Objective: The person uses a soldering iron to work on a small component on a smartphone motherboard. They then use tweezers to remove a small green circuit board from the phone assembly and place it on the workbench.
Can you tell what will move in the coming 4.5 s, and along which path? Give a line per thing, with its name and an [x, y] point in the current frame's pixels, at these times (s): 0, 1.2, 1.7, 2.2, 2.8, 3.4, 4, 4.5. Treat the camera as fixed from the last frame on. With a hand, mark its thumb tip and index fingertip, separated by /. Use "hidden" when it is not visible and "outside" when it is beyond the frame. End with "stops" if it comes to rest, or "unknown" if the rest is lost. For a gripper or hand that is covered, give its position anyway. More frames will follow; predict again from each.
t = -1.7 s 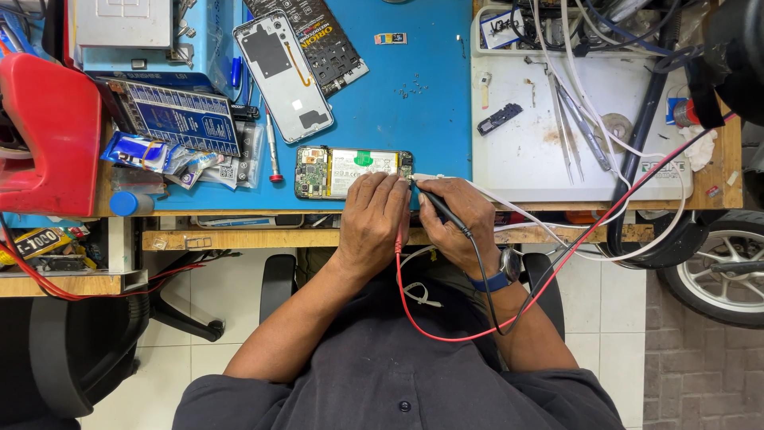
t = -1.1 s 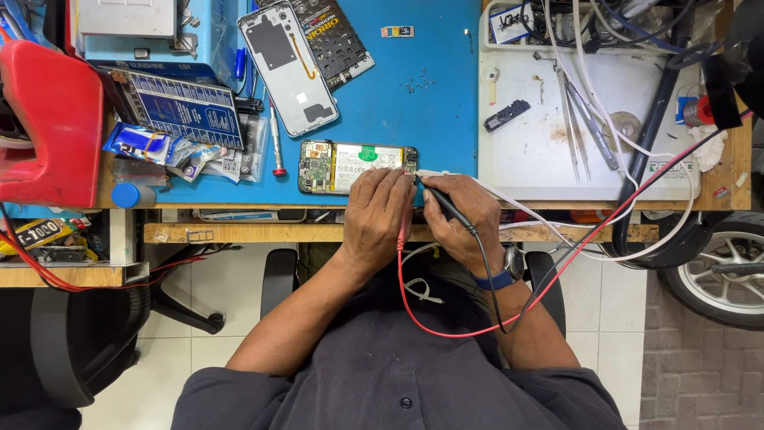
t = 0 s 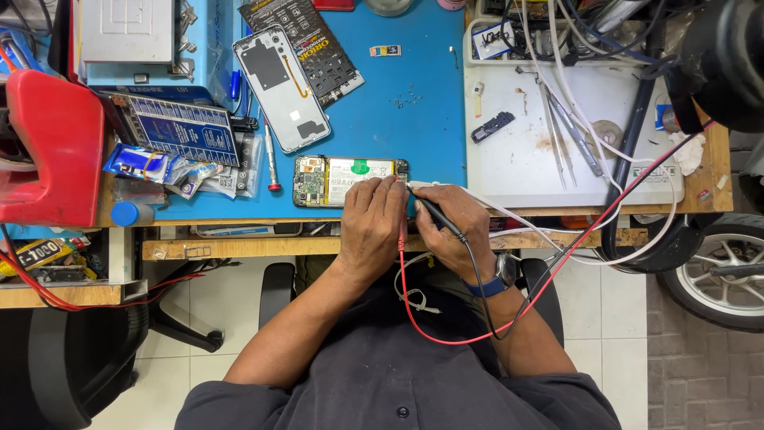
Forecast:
red multimeter probe: [402, 233] [402, 235] [402, 235] [401, 234] [401, 231] [381, 248] [376, 227] [388, 219]
black multimeter probe: [439, 216] [438, 216] [440, 216] [439, 215] [440, 216] [444, 219] [449, 201] [445, 190]
left hand: [408, 192]/[402, 184] [405, 195]/[402, 184] [404, 194]/[402, 185] [404, 194]/[401, 185] [404, 195]/[402, 184] [397, 216]/[396, 198] [394, 214]/[394, 205] [403, 212]/[409, 196]
right hand: [416, 197]/[411, 188] [416, 198]/[411, 189] [416, 199]/[413, 189] [416, 197]/[412, 188] [415, 197]/[410, 188] [419, 197]/[414, 188] [426, 186]/[423, 174] [413, 195]/[418, 178]

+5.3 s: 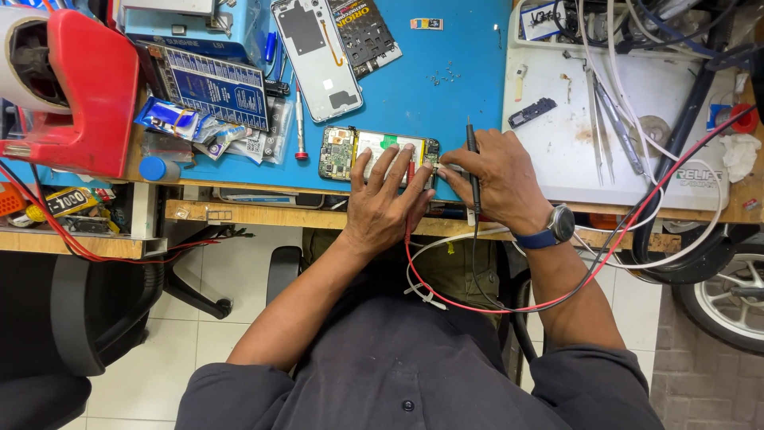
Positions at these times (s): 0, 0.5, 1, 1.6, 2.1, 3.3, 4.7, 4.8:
red multimeter probe: [411, 191] [410, 189] [414, 212] [505, 295] [586, 311] [601, 284] [576, 262] [576, 262]
black multimeter probe: [474, 170] [470, 168] [521, 246] [543, 303] [594, 332] [606, 295] hidden hidden
white charging cable: [449, 168] [449, 165] [490, 227] [528, 299] [518, 303] [516, 260] stops
left hand: [431, 190]/[429, 166] [431, 190]/[428, 166] [426, 192]/[430, 169] [504, 294]/[474, 284] [466, 263]/[445, 263] [422, 221]/[412, 223] [430, 224]/[429, 219] [432, 241]/[429, 238]
right hand: [440, 167]/[443, 163] [444, 164]/[447, 162] [481, 240]/[484, 233] [494, 329]/[515, 270] [572, 294]/[548, 301] [598, 260]/[590, 264] [564, 249]/[567, 245] [564, 250]/[567, 246]

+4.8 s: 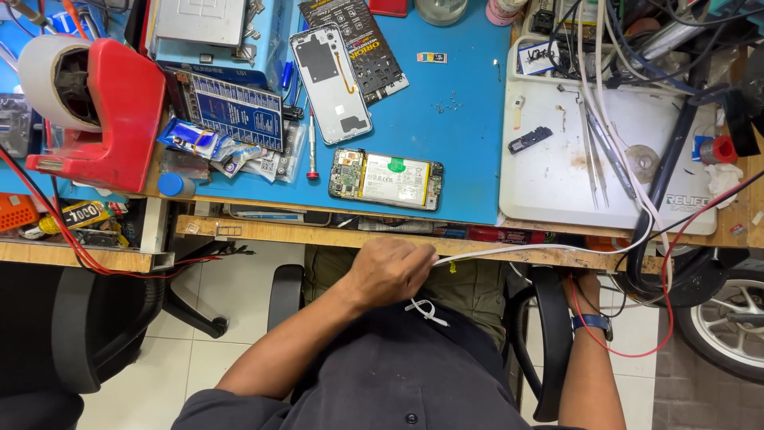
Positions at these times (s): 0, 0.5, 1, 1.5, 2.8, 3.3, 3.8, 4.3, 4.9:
left hand: [434, 260]/[432, 256] [408, 286]/[396, 288] [409, 264]/[405, 264] [401, 219]/[404, 175] [394, 200]/[389, 175] [375, 201]/[381, 174] [394, 269]/[400, 260] [422, 284]/[421, 282] [365, 196]/[364, 194]
right hand: [561, 272]/[564, 268] [560, 287]/[563, 281] [556, 292]/[559, 284] [632, 318]/[629, 305] unknown

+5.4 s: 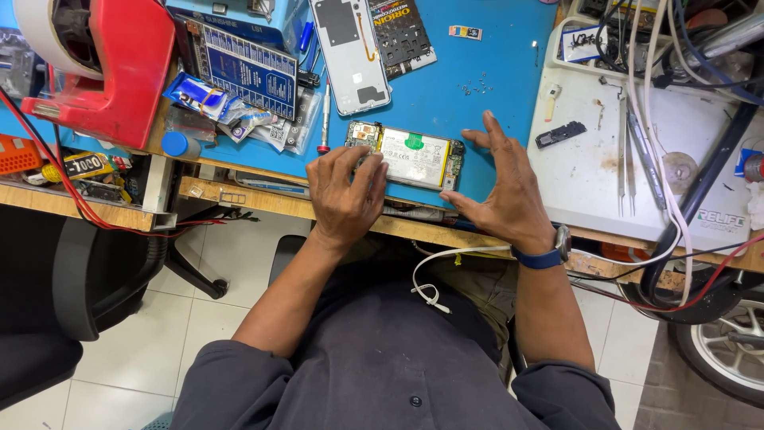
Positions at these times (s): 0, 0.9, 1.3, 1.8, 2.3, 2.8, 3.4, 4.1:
left hand: [382, 164]/[380, 158] [374, 174]/[363, 161] [370, 185]/[366, 181] [365, 183]/[362, 181] [365, 184]/[362, 182] [423, 194]/[432, 170] [430, 187]/[444, 162] [435, 182]/[450, 153]
right hand: [441, 190]/[485, 112] [479, 169]/[481, 141] [591, 191]/[574, 202] [626, 183]/[643, 177] [629, 186]/[640, 176] [490, 182]/[475, 166] [477, 170]/[457, 158] [484, 168]/[459, 153]

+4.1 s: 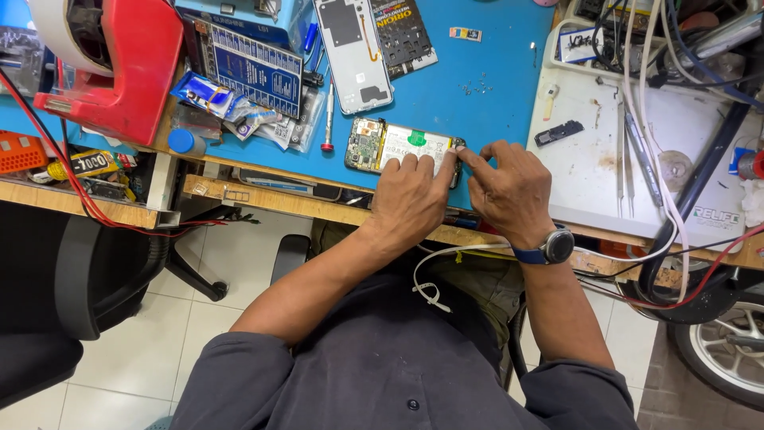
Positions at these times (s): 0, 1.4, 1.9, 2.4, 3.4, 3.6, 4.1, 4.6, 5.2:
left hand: [435, 180]/[450, 151] [447, 232]/[449, 214] [464, 266]/[440, 270] [448, 239]/[447, 235] [416, 218]/[417, 213] [402, 212]/[407, 206] [366, 191]/[369, 183] [389, 206]/[393, 200] [402, 213]/[405, 209]
right hand: [483, 165]/[459, 151] [486, 159]/[482, 156] [524, 150]/[522, 190] [510, 155]/[501, 165] [493, 187]/[493, 183] [493, 188]/[494, 181] [492, 183]/[490, 173] [487, 181]/[466, 171] [486, 186]/[462, 169]

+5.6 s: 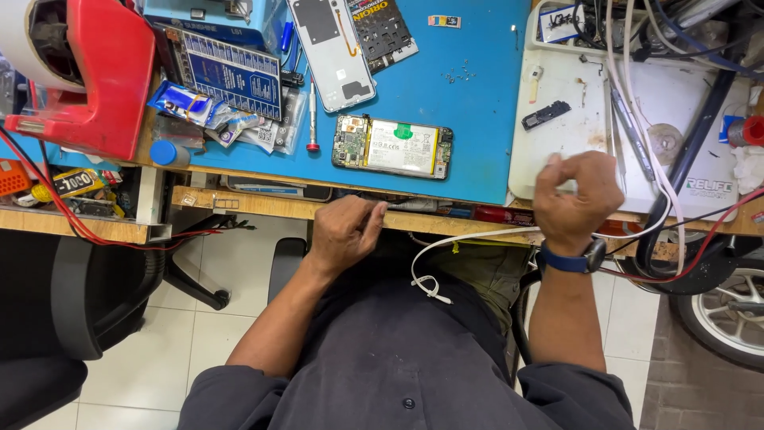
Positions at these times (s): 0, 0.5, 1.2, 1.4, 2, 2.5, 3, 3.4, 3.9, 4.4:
thin metal tweezers: [612, 131] [609, 127] [608, 132] [606, 118] [622, 121] [655, 91] [648, 103] [646, 90] [651, 86] [654, 95]
left hand: [384, 205]/[379, 215] [369, 202]/[360, 221] stops
right hand: [559, 157]/[555, 170] [628, 154]/[633, 157] [607, 160]/[625, 154] [615, 160]/[622, 146] [630, 147]/[637, 139] [664, 133]/[676, 124] [669, 136]/[674, 136] [672, 124]/[676, 111] [642, 95]/[659, 96] [473, 169]/[473, 160]

